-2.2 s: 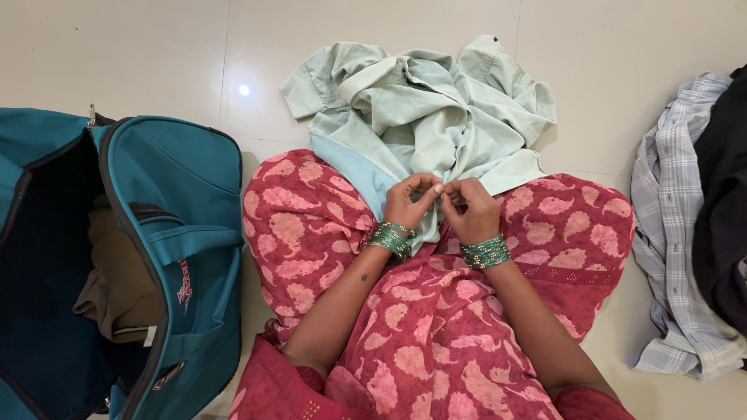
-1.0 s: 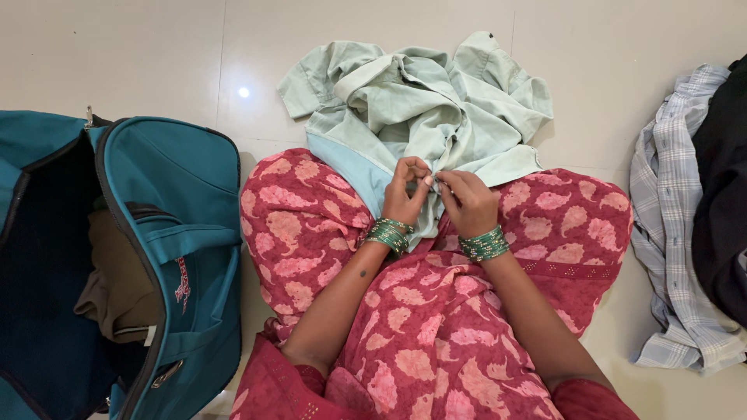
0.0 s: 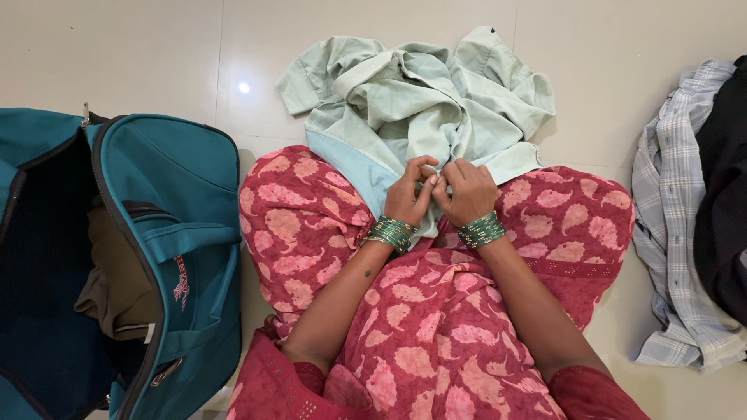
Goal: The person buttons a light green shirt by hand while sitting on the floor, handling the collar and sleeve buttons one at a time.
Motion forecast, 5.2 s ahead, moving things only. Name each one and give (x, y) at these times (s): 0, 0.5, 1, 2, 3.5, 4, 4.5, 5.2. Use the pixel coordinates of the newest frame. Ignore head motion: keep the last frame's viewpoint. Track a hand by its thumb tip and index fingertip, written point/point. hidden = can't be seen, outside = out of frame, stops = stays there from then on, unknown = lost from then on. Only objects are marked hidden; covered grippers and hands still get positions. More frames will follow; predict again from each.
left hand: (434, 176)/(432, 160) (420, 164)/(410, 146) (399, 132)/(386, 116) (413, 201)/(412, 178) (412, 197)/(413, 194) (433, 199)/(428, 187) (441, 199)/(436, 190) (436, 189)/(433, 184)
right hand: (436, 177)/(447, 180) (440, 183)/(450, 165) (472, 171)/(486, 161) (462, 219)/(468, 199) (458, 170)/(457, 166) (451, 193)/(454, 188) stops

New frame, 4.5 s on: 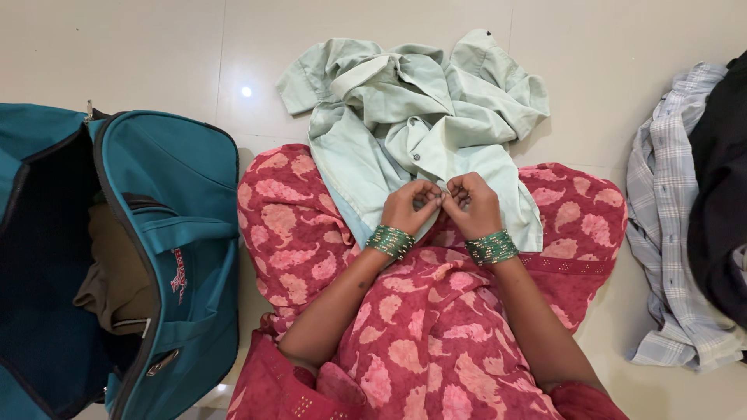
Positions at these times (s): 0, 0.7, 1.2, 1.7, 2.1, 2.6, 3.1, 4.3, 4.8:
left hand: (439, 199)/(435, 191) (434, 190)/(431, 185) (440, 182)/(433, 177) (435, 160)/(433, 157) (434, 166)/(428, 155) (435, 165)/(427, 151) (435, 171)/(417, 150) (434, 167)/(419, 147) (450, 185)/(430, 156)
right hand: (443, 194)/(450, 190) (448, 191)/(449, 187) (440, 186)/(448, 180) (441, 169)/(449, 162) (444, 170)/(447, 164) (443, 166)/(445, 161) (441, 167)/(440, 160) (442, 165)/(448, 158) (445, 153)/(453, 151)

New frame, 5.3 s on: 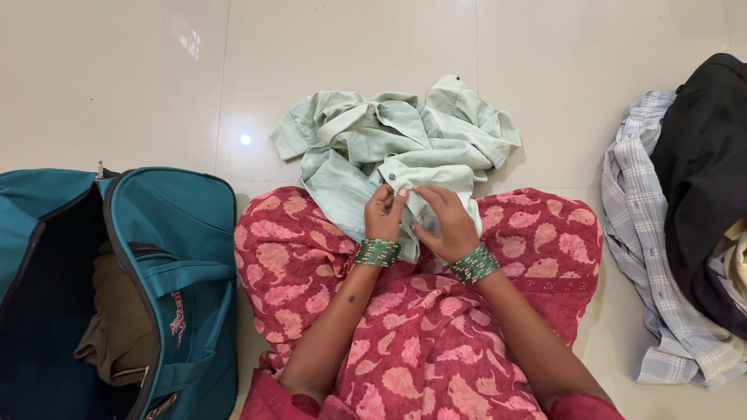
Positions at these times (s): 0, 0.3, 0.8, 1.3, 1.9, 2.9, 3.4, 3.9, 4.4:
left hand: (404, 190)/(404, 195) (404, 190)/(405, 184) (414, 215)/(410, 208) (410, 208)/(405, 203) (428, 232)/(423, 217) (425, 208)/(424, 201) (424, 209)/(421, 205) (417, 212)/(419, 205) (418, 209)/(415, 209)
right hand: (417, 224)/(417, 191) (438, 211)/(433, 196) (436, 211)/(442, 204) (431, 220)/(442, 208) (435, 218)/(441, 210) (434, 210)/(439, 204) (433, 211)/(438, 206) (428, 214)/(430, 212) (420, 217)/(429, 213)

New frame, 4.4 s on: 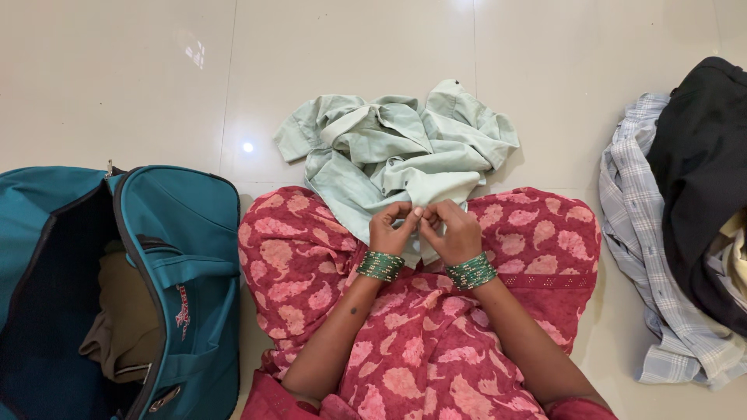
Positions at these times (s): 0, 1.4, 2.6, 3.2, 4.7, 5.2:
light green button-up shirt: (397, 156) (397, 153) (422, 178) (422, 172) hidden (575, 95)
left hand: (419, 211)/(417, 211) (425, 206)/(423, 196) (473, 236)/(479, 220) (448, 213)/(452, 196) unknown
right hand: (421, 217)/(430, 213) (430, 213)/(438, 194) (499, 170)/(490, 149) (510, 179)/(491, 167) unknown

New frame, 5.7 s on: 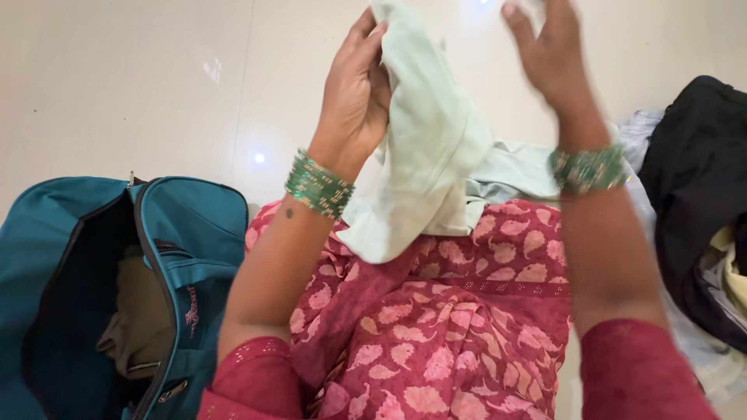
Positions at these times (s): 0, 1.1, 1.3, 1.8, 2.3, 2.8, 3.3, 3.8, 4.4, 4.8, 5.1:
light green button-up shirt: (441, 169) (458, 142) (457, 138) stops
left hand: (382, 27)/(395, 6) (445, 235)/(439, 163) (410, 202)/(418, 175) (401, 200)/(387, 167) (405, 204)/(398, 186) (404, 221)/(420, 199) (415, 226)/(420, 211) (413, 225)/(416, 210) (413, 243)/(419, 224) (419, 233)/(414, 219) (422, 235)/(420, 219)
right hand: (498, 32)/(508, 1) (465, 160)/(460, 146) (460, 167)/(449, 156) (424, 212)/(422, 190) (420, 219)/(422, 206) (439, 224)/(430, 212) (439, 223)/(432, 210) (446, 220)/(437, 210) (431, 227)/(431, 218) (414, 237)/(426, 214) (433, 220)/(431, 210)

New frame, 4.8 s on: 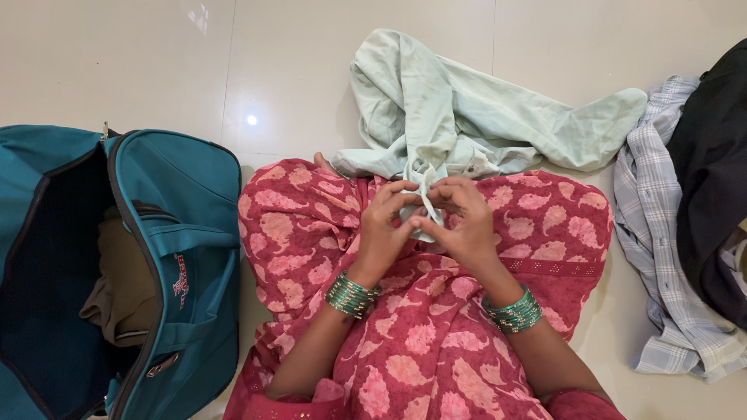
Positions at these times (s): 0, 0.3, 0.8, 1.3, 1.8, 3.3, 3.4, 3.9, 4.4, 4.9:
left hand: (423, 215)/(419, 199) (426, 217)/(425, 200) (426, 213)/(418, 200) (419, 210)/(420, 202) (422, 212)/(419, 204) (418, 208)/(419, 202) (416, 207)/(418, 201) (418, 209)/(415, 190) (419, 212)/(410, 193) (402, 216)/(394, 192)
right hand: (418, 219)/(432, 195) (438, 201)/(436, 190) (440, 200)/(437, 184) (450, 199)/(451, 193) (434, 211)/(437, 202) (422, 215)/(428, 210) (421, 215)/(428, 209) (424, 212)/(426, 203) (433, 210)/(431, 206) (413, 224)/(416, 213)

